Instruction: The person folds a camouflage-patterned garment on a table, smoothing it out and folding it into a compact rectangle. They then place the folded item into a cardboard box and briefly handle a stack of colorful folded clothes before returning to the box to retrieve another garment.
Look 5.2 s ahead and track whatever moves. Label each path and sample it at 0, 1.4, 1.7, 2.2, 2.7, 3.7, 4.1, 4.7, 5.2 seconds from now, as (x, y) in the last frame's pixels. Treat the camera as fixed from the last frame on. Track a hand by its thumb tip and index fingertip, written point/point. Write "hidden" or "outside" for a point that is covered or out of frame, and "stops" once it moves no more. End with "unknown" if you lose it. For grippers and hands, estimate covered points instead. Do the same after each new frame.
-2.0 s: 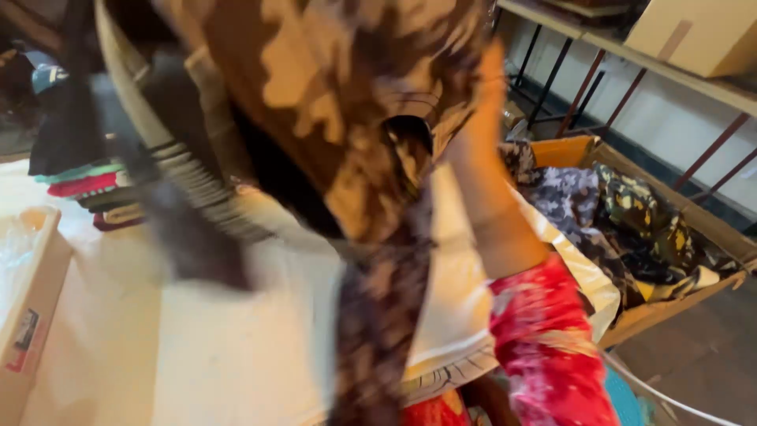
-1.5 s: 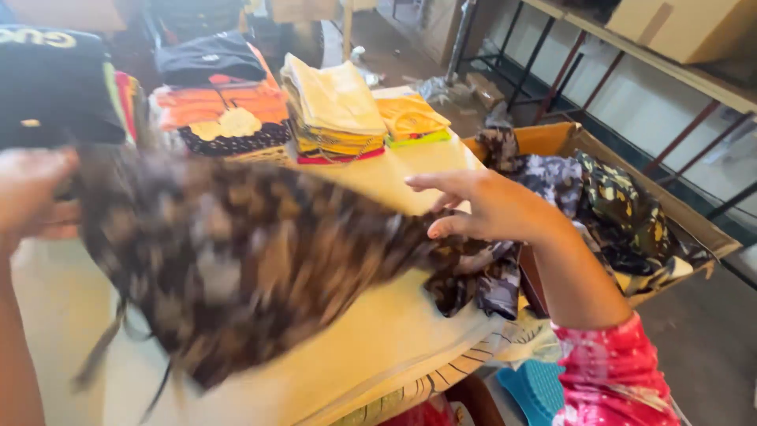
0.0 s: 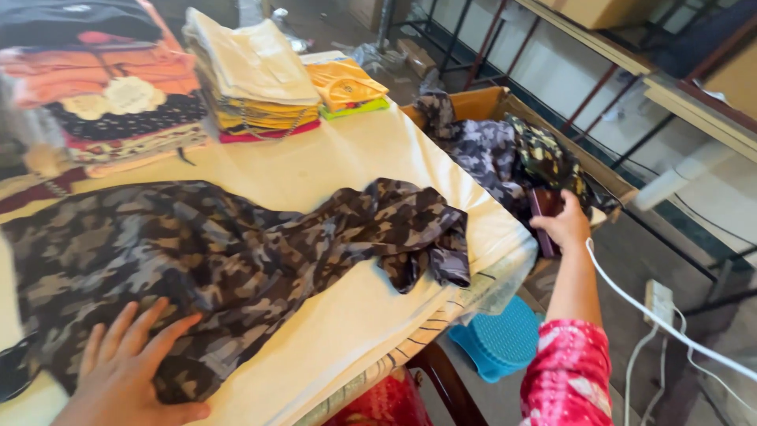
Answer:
brown camouflage pants: (225, 266) (225, 266) (225, 266) (225, 266) (244, 257) (268, 202) (286, 287) (268, 275) (265, 285)
maroon power bank with white cable: (545, 219) (549, 249) hidden hidden hidden hidden hidden hidden hidden
left hand: (206, 408)/(193, 323) (175, 365)/(166, 330) (175, 374)/(166, 332) (201, 393)/(187, 309) (127, 349)/(127, 312) (13, 378)/(21, 352) (80, 350)/(53, 322) (91, 246)/(73, 231) (11, 312)/outside
right hand: (531, 221)/(564, 189) (543, 259)/(535, 249) (539, 260)/(532, 247) (686, 255)/(669, 233) (363, 228)/(328, 193) (458, 117)/(434, 79) (467, 172)/(446, 165) (384, 153)/(376, 146) (422, 217)/(415, 208)

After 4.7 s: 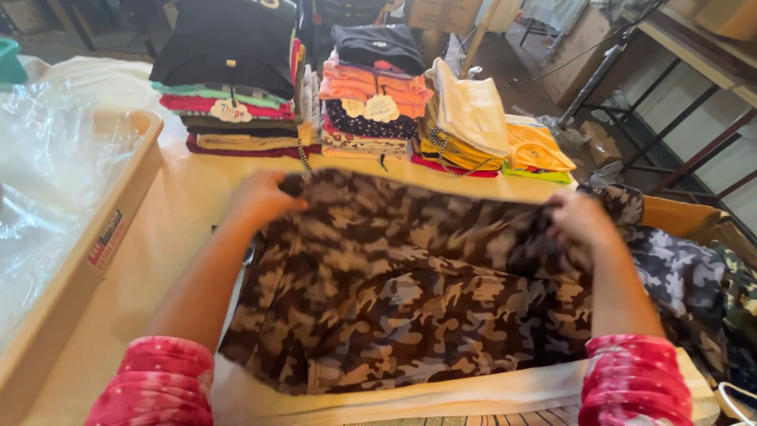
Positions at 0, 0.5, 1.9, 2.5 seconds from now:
brown camouflage pants: (414, 284) (426, 292) (431, 291) (434, 291)
left hand: (302, 206)/(294, 192) (249, 233)/(241, 235) (272, 282)/(255, 219) (260, 294)/(227, 297)
right hand: (555, 214)/(546, 204) (587, 293)/(583, 281) (367, 335)/(364, 315) (357, 348)/(338, 330)

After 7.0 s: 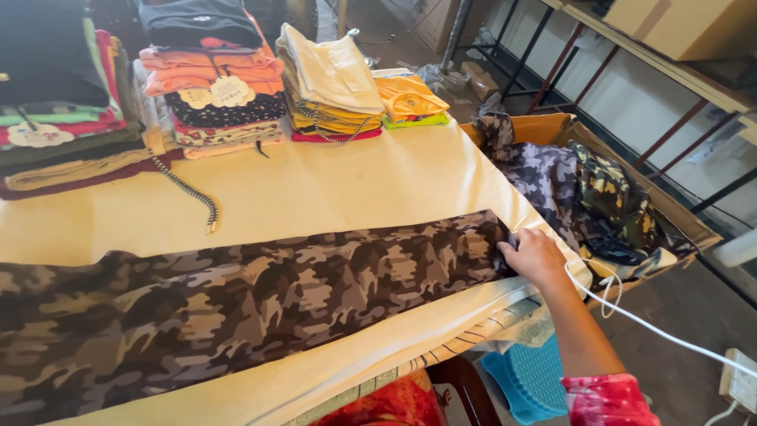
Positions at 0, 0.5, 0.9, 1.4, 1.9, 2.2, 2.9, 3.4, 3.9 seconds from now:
brown camouflage pants: (237, 308) (234, 263) (259, 186) (280, 252) (283, 250) (311, 240) (310, 241) (182, 260) (230, 258)
right hand: (501, 245)/(520, 242) (529, 174)/(523, 160) (557, 166)/(547, 155) (524, 180)/(546, 191) (526, 182)/(540, 197) (541, 180)/(536, 183) (520, 80)/(504, 63) (165, 126)/(153, 89) (328, 172)/(343, 170)

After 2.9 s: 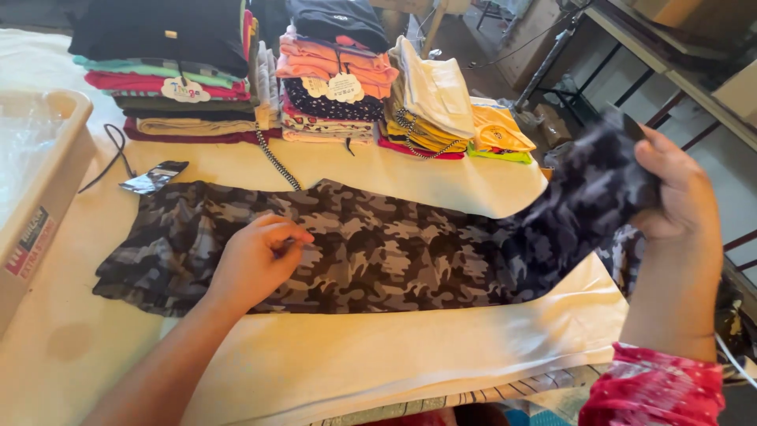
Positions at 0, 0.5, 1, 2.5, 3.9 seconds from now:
brown camouflage pants: (378, 251) (284, 246) (301, 248) (306, 246) (265, 251)
left hand: (298, 244)/(305, 238) (189, 176)/(231, 191) (190, 221)/(189, 189) (351, 314)/(346, 263) (190, 266)/(133, 251)
right hand: (639, 147)/(622, 125) (314, 126)/(304, 90) (411, 190)/(423, 191) (446, 254)/(447, 248) (266, 340)/(269, 263)

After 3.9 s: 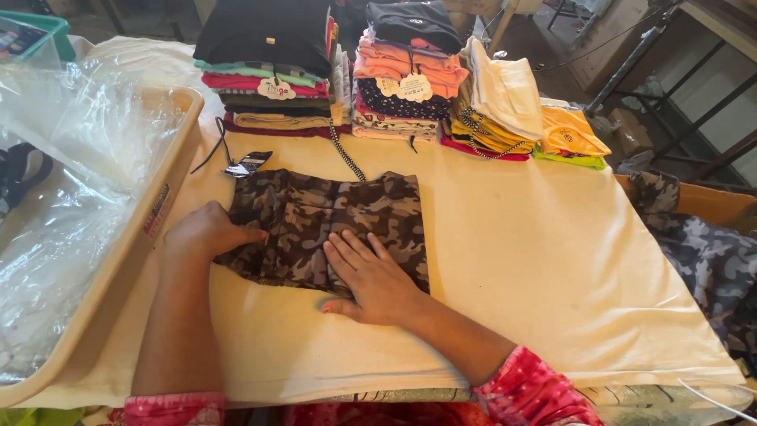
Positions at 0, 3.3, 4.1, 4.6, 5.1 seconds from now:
brown camouflage pants: (325, 231) (377, 221) stops
small stack of orange and lime green folded clothes: (572, 137) (558, 120) (530, 233) (544, 224) (532, 162)
left hand: (262, 239)/(217, 222) (344, 303)/(351, 293) (515, 234)/(508, 221) (512, 217)/(500, 196) (440, 220)/(427, 196)
right hand: (324, 309)/(329, 241) (572, 127)/(571, 113) (547, 226)/(546, 217) (597, 208)/(532, 208) (557, 164)/(551, 149)

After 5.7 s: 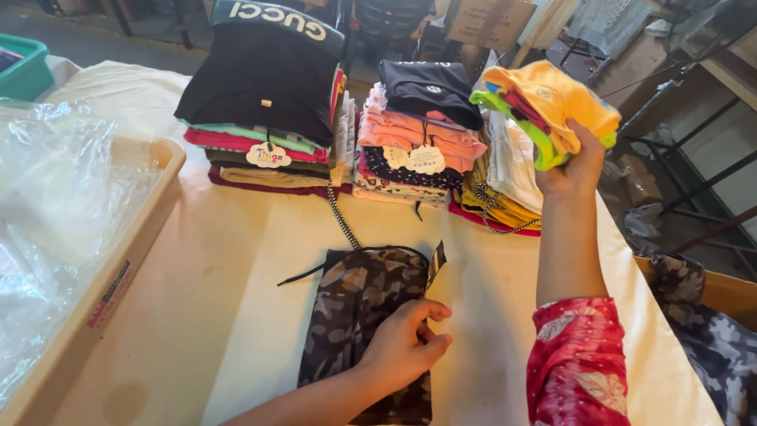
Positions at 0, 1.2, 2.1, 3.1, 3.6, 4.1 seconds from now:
brown camouflage pants: (361, 331) (361, 331) (361, 331) (361, 331) (373, 315) (359, 311)
small stack of orange and lime green folded clothes: (546, 111) (472, 72) (444, 82) (432, 75) stops
left hand: (448, 339)/(445, 314) (427, 62)/(408, 44) (433, 99)/(422, 66) (373, 355)/(361, 293) (390, 399)/(395, 345) (356, 361)/(370, 332)
right hand: (577, 117)/(570, 102) (507, 53)/(503, 40) (470, 74)/(474, 65) (454, 278)/(428, 242) (451, 253)/(435, 246) (397, 329)/(375, 284)

